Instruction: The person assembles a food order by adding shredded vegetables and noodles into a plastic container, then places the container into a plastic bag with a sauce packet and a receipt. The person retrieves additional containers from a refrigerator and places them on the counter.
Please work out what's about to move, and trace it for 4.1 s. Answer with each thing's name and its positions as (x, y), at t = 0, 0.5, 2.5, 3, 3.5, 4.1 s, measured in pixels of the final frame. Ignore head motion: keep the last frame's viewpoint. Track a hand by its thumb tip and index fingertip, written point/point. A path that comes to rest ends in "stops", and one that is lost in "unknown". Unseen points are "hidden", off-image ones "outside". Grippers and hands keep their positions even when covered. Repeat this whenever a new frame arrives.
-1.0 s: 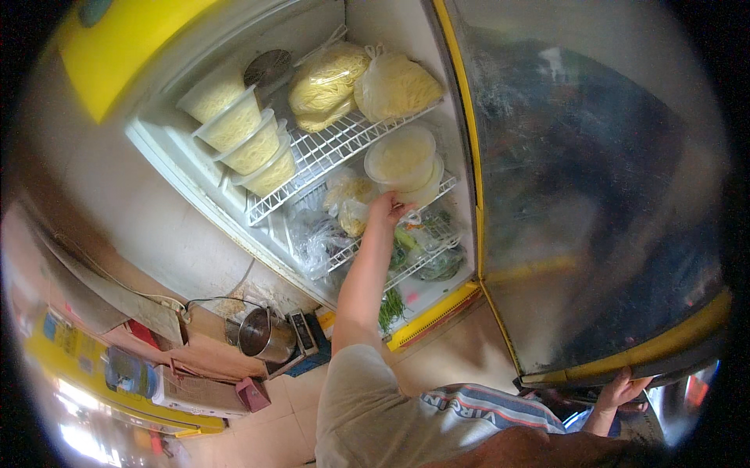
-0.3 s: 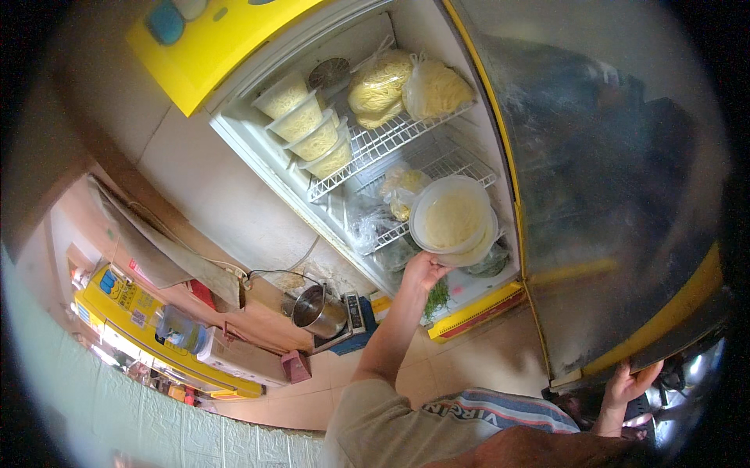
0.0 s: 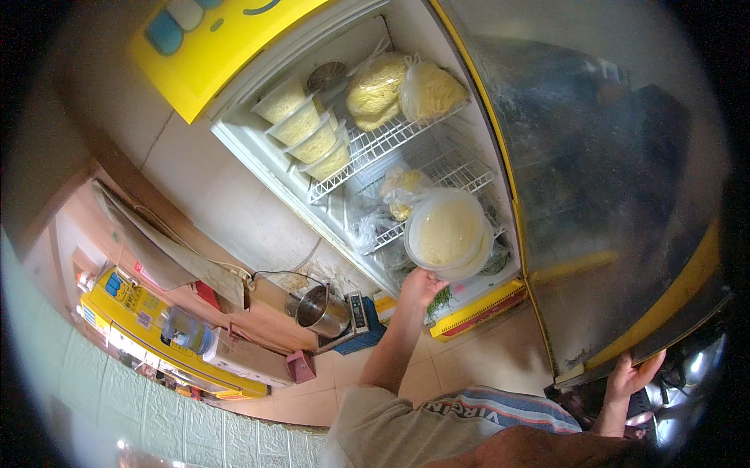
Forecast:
stack of round lidded noodle containers: (448, 233) (436, 330) (395, 451) outside hidden hidden
left hand: (433, 261)/(439, 255) (427, 356)/(429, 345) (413, 465)/(410, 459) outside unknown

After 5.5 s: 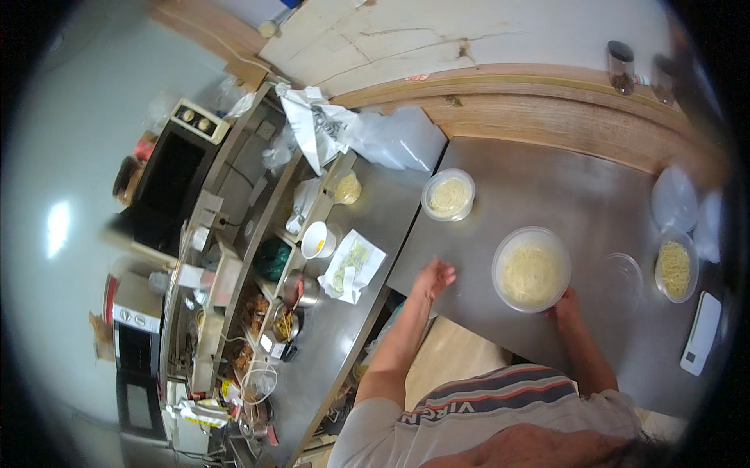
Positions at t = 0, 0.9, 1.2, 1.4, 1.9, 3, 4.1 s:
stack of round lidded noodle containers: (531, 269) (465, 193) (445, 190) stops
single round noodle container: (448, 194) (430, 251) (431, 255) (433, 253) (427, 252) stops
left hand: (435, 256)/(444, 262) (421, 269)/(427, 270) (422, 273)/(427, 274) (420, 267)/(426, 271) (449, 300)/(448, 298) (599, 453)/(588, 453) unknown
right hand: (548, 289)/(546, 288) (491, 221)/(494, 219) (468, 212)/(473, 213) (478, 216)/(479, 223) (564, 342)/(562, 350) (523, 462)/(520, 463) unknown

